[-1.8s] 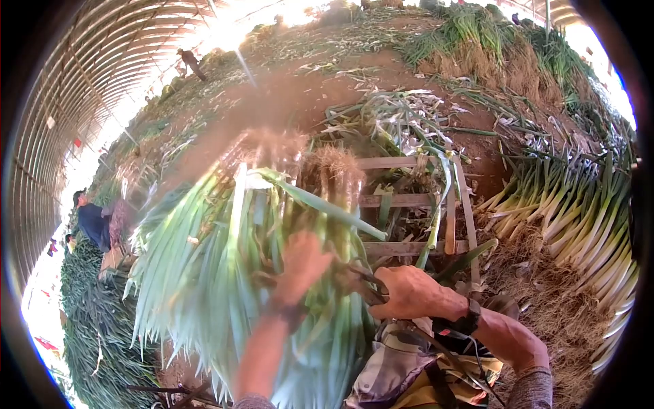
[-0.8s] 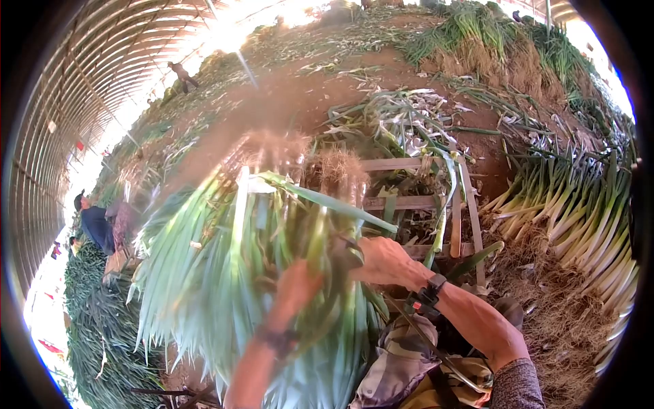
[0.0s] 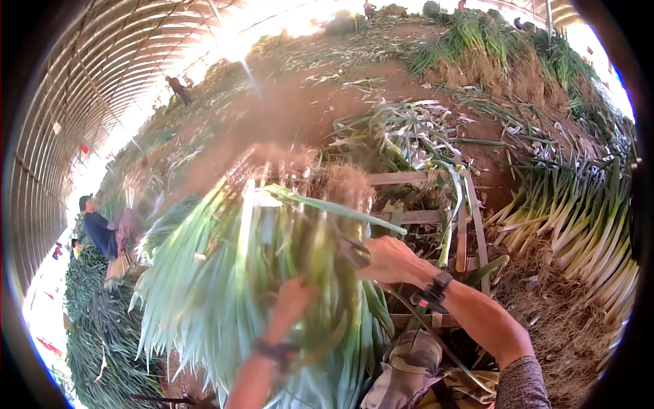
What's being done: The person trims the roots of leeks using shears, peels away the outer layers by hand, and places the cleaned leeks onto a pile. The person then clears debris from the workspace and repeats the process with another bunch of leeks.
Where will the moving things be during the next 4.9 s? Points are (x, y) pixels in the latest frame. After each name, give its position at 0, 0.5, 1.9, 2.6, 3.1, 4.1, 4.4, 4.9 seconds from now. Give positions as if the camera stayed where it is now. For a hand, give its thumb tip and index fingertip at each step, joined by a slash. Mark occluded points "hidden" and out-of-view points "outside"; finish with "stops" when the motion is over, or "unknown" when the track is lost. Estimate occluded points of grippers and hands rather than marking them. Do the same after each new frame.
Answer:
metal shears: (352, 252) (354, 259) (381, 308) (376, 316) (373, 335) (361, 322) (356, 299) (345, 255)
long green leek: (317, 258) (320, 260) (246, 258) stops
left hand: (316, 289)/(313, 289) (319, 295)/(319, 297) (250, 298)/(243, 287) (333, 285)/(315, 272) (329, 298)/(310, 284) (338, 299)/(319, 286) (342, 302)/(323, 288) (337, 302)/(320, 283)
right hand: (365, 273)/(369, 266) (367, 279)/(373, 269) (391, 337)/(402, 313) (386, 343)/(398, 320) (378, 366)/(386, 342) (369, 348)/(381, 331) (366, 319)/(371, 305) (356, 271)/(365, 267)

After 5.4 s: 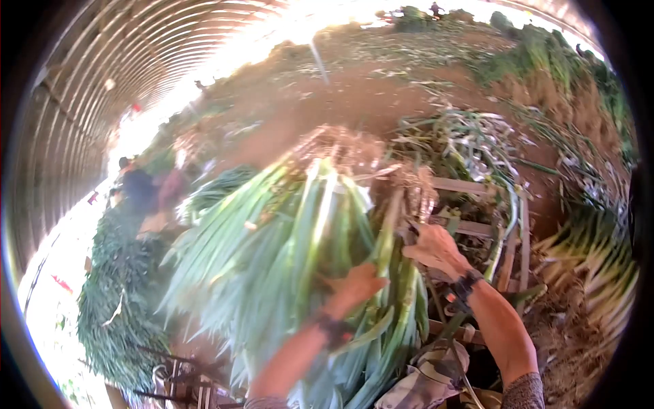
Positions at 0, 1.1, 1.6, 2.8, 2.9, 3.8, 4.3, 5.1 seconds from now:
metal shears: (409, 231) (410, 343) (410, 277) (414, 293) (413, 296) (399, 300) (397, 288) (394, 250)
long green leek: (384, 251) (361, 249) (368, 250) (318, 232) stops
left hand: (384, 282)/(373, 278) (366, 273)/(348, 245) (370, 281)/(362, 271) (377, 267)/(366, 255) (378, 268)/(366, 261) (377, 275)/(363, 272) stops
right hand: (410, 249)/(415, 241) (409, 375)/(420, 343) (414, 309)/(429, 286) (417, 318)/(427, 303) (416, 321)/(424, 307) (402, 328)/(414, 312) (405, 306)/(415, 305) (396, 266)/(414, 271)

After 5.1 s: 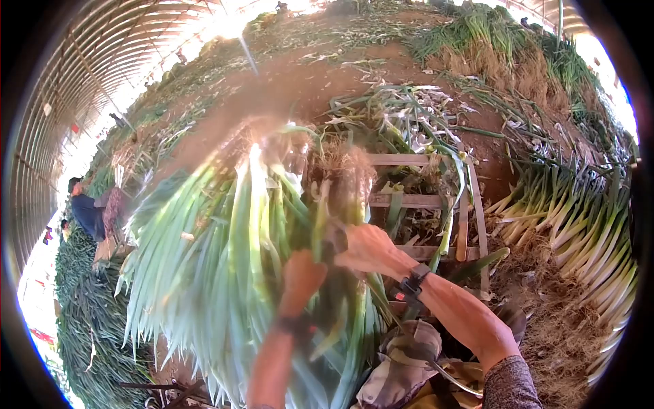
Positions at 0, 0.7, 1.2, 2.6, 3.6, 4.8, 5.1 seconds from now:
metal shears: (335, 239) (339, 224) (363, 297) (409, 299) (393, 283) (391, 255) (408, 292)
long green leek: (318, 240) (318, 237) (311, 231) (279, 226) stops
bunch of leeks: hidden hidden hidden (356, 246) (350, 244) (347, 236) (331, 238)
left hand: (320, 267)/(309, 263) (320, 265)/(307, 263) (314, 263)/(301, 258) (364, 272)/(351, 265) (345, 271)/(350, 269) (339, 265)/(343, 262) (331, 266)/(332, 261)
right hand: (340, 256)/(361, 258) (347, 241)/(352, 242) (373, 327)/(375, 307) (417, 331)/(426, 299) (401, 311)/(412, 289) (402, 285)/(412, 270) (417, 325)/(429, 292)

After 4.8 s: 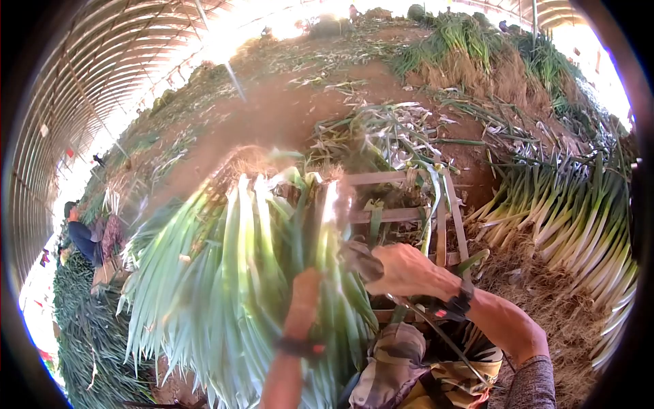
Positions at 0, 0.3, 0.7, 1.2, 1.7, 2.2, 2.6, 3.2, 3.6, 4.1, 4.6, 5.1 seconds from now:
metal shears: (362, 262) (380, 294) (383, 327) (373, 311) (374, 312) (357, 277) (345, 242) (387, 284) (432, 321) (422, 299) (395, 305) (383, 283)
bunch of leeks: (326, 249) (310, 252) (307, 262) (315, 264) (319, 263) (322, 262) (325, 258) (331, 257) (372, 264) (381, 273) (384, 265) (384, 265)
left hand: (320, 276)/(325, 273) (311, 276)/(313, 272) (307, 282)/(308, 278) (320, 286)/(317, 289) (323, 285)/(317, 288) (325, 285)/(327, 283) (322, 284)/(326, 280) (322, 290)/(327, 280) (357, 291)/(360, 279) (394, 316)/(390, 306) (351, 290)/(339, 280) (354, 282)/(342, 274)
right hand: (373, 288)/(383, 275) (390, 323)/(401, 294) (395, 353)/(395, 322) (386, 334)/(390, 312) (388, 329)/(396, 314) (371, 297)/(377, 275) (364, 262)/(354, 240) (394, 299)/(393, 289) (441, 352)/(444, 318) (429, 327)/(439, 306) (403, 330)/(414, 313) (390, 307)/(399, 293)

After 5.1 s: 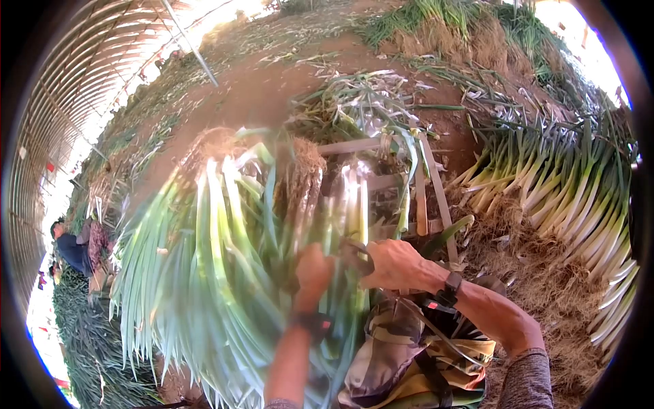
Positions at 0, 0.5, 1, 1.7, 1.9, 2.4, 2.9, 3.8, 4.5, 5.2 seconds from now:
metal shears: (357, 258) (349, 221) (360, 263) (369, 258) (392, 244) hidden hidden hidden hidden hidden
long green leek: (239, 225) (239, 225) (239, 225) (239, 225) (239, 225) (239, 225) (239, 225) (239, 225) (265, 205) (295, 228)
bunch of leeks: (358, 235) (358, 235) (358, 235) (347, 242) (348, 245) (344, 240) (337, 236) (347, 225) (342, 221) (343, 220)
left hand: (330, 258)/(317, 250) (330, 257)/(319, 250) (327, 252)/(317, 242) (337, 272)/(325, 271) (337, 262)/(328, 256) (341, 256)/(331, 247) (333, 250)/(327, 246) (290, 245)/(281, 234) (274, 241)/(259, 229) (228, 246)/(219, 238)
right hand: (365, 283)/(375, 267) (358, 243)/(364, 226) (370, 279)/(374, 268) (377, 284)/(393, 260) (396, 263)/(409, 245) (367, 256)/(374, 247) (356, 260)/(349, 250) (375, 251)/(342, 239) (366, 252)/(332, 237) (344, 256)/(336, 229)

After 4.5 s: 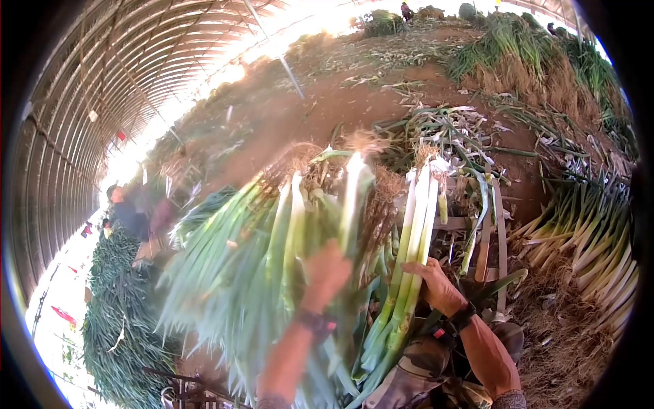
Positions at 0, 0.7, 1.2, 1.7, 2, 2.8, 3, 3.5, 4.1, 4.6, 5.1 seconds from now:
long green leek: (277, 245) (277, 245) hidden hidden hidden (369, 260) (374, 262) (383, 258) (378, 258) (389, 247) (401, 244)
long green leek: (293, 241) (296, 242) (274, 241) (275, 240) (269, 226) (363, 250) (382, 254) (388, 252) (384, 251) (377, 238) (392, 241)
long green leek: (346, 227) (376, 256) (376, 256) (376, 256) (376, 256) hidden hidden hidden hidden hidden hidden
bunch of leeks: (413, 256) (413, 256) (415, 259) (411, 258) (413, 258) (422, 259) (419, 261) (438, 258) (452, 263) (453, 260) (431, 262)
left hand: (345, 261)/(334, 247) (301, 255)/(294, 247) (275, 254)/(269, 253) (272, 249)/(264, 241) (273, 241)/(267, 235) (370, 270)/(366, 264) (387, 270)/(373, 260) (391, 271)/(381, 253) (384, 267)/(375, 255) (388, 269)/(382, 249) (392, 269)/(381, 253)
right hand: (426, 288)/(399, 268) (406, 287)/(405, 262) (410, 282)/(404, 265) (412, 265)/(403, 263) (410, 273)/(402, 265) (413, 281)/(399, 268) (411, 279)/(401, 268) (423, 280)/(413, 268) (426, 277)/(417, 268) (421, 276)/(415, 265) (426, 279)/(421, 264)

